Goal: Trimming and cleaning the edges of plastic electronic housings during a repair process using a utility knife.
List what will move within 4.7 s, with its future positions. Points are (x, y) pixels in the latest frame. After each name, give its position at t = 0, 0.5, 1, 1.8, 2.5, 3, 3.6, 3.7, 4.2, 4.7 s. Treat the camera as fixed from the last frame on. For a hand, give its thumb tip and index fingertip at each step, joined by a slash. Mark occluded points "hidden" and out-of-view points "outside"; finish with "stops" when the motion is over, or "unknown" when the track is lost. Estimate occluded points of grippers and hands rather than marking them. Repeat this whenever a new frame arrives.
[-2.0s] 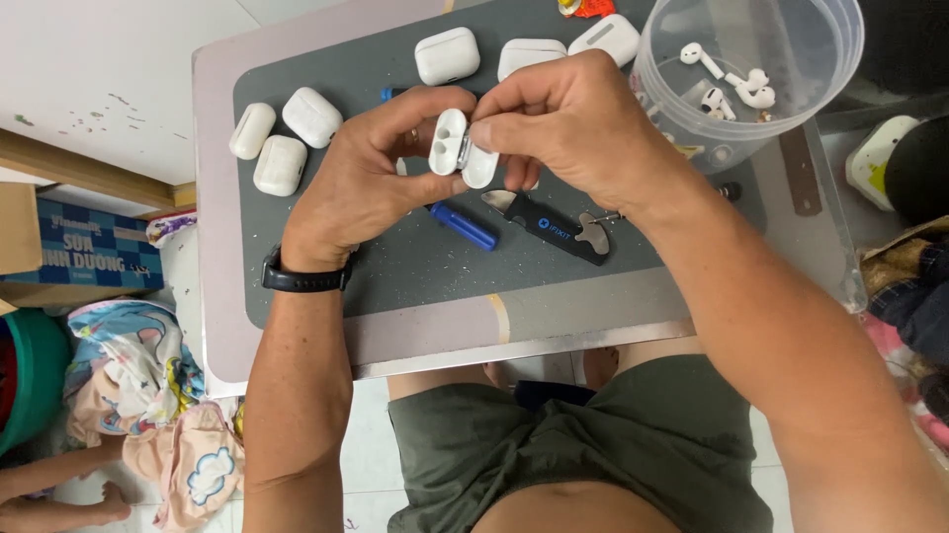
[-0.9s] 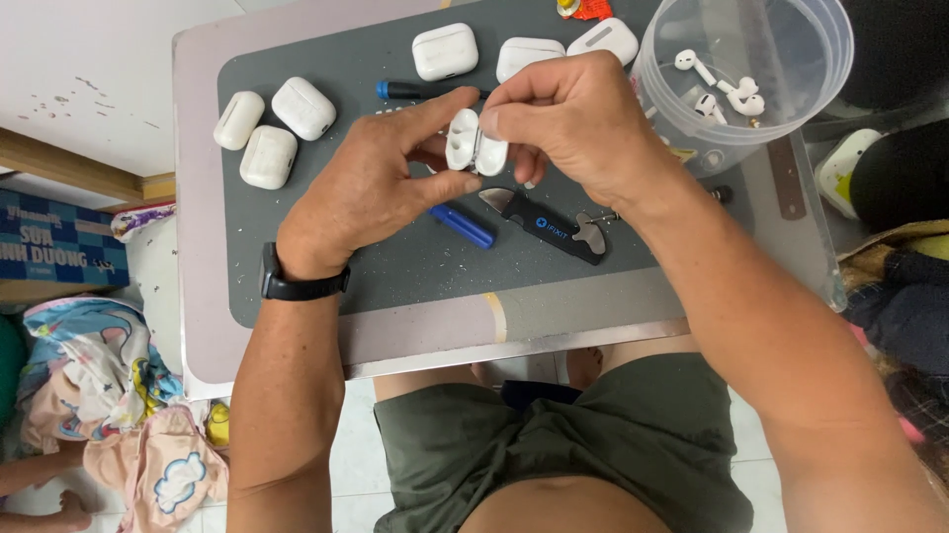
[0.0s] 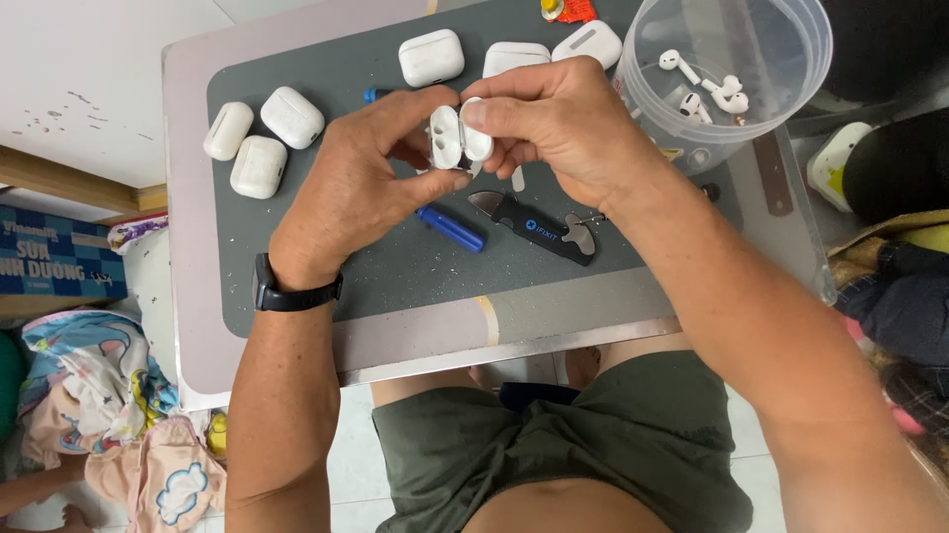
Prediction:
white earbud charging case with hinged lid and exposed internals: (458, 136) (455, 135) (455, 127) (454, 136) (460, 141) (453, 131) (471, 145) (473, 141) (415, 99) (420, 105)
left hand: (464, 182)/(464, 102) (462, 180)/(472, 87) (472, 172)/(455, 88) (466, 177)/(458, 105) (475, 184)/(472, 120) (464, 176)/(457, 99) (489, 176)/(478, 107) (499, 176)/(479, 132) (433, 114)/(428, 56) (448, 117)/(443, 64)
right hand: (464, 115)/(458, 103) (469, 92)/(459, 95) (473, 109)/(466, 97) (465, 124)/(464, 110) (466, 122)/(463, 125) (471, 108)/(454, 95) (447, 108)/(487, 125) (453, 97)/(493, 127) (479, 69)/(468, 78) (439, 130)/(426, 136)

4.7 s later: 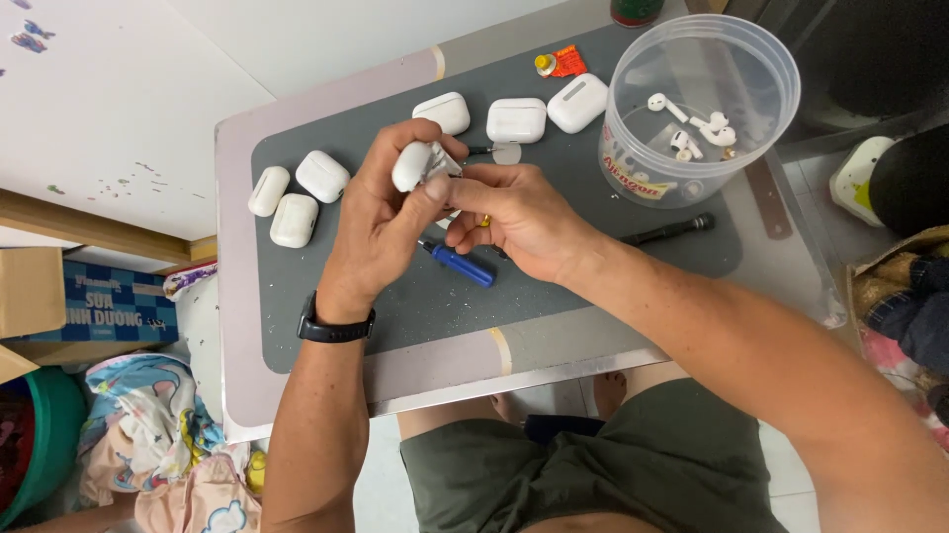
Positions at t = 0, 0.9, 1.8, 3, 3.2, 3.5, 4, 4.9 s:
left hand: (446, 176)/(441, 132) (411, 154)/(410, 118) (407, 154)/(389, 129) (424, 181)/(408, 147) (417, 187)/(404, 149) (414, 174)/(415, 146) (422, 172)/(412, 146) (415, 169)/(411, 150)
right hand: (443, 184)/(433, 190) (444, 178)/(439, 180) (438, 200)/(436, 200) (444, 217)/(437, 210) (441, 217)/(429, 201) (440, 202)/(434, 208) (441, 197)/(439, 204) (438, 195)/(438, 199)

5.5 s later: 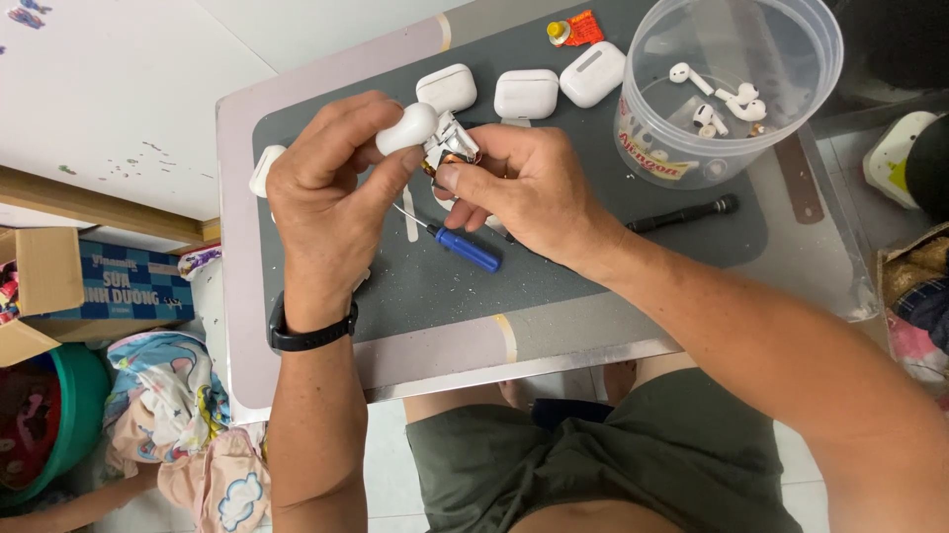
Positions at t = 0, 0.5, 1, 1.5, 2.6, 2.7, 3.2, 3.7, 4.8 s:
left hand: (416, 148)/(404, 119) (428, 146)/(410, 111) (436, 150)/(420, 109) (424, 146)/(415, 106) (400, 151)/(425, 117) (406, 157)/(421, 114) (403, 158)/(426, 116) (426, 142)/(426, 103) (450, 159)/(425, 99)
right hand: (443, 173)/(439, 178) (448, 171)/(443, 179) (451, 172)/(442, 172) (449, 172)/(443, 174) (460, 168)/(449, 188) (461, 167)/(450, 186) (461, 170)/(455, 192) (456, 166)/(447, 161) (462, 140)/(457, 106)

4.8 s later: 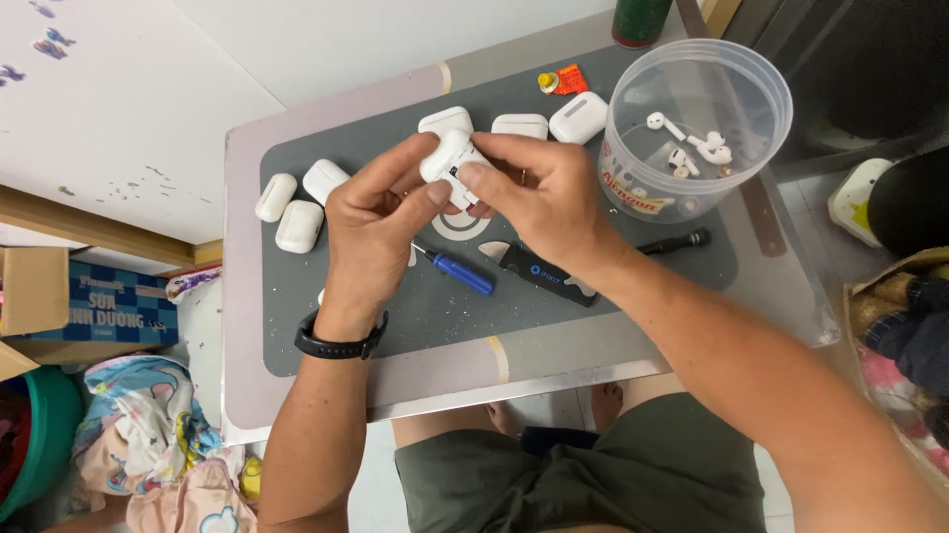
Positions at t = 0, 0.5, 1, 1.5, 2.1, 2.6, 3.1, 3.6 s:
left hand: (452, 189)/(431, 136) (434, 181)/(426, 144) (435, 180)/(430, 144) (452, 194)/(434, 143) (455, 190)/(443, 145) (455, 181)/(439, 128) (435, 184)/(441, 125) (454, 186)/(443, 123)
right hand: (464, 172)/(459, 143) (467, 174)/(464, 149) (465, 175)/(460, 153) (470, 170)/(465, 145) (473, 171)/(475, 128) (471, 166)/(471, 115) (486, 152)/(452, 126) (482, 150)/(465, 186)

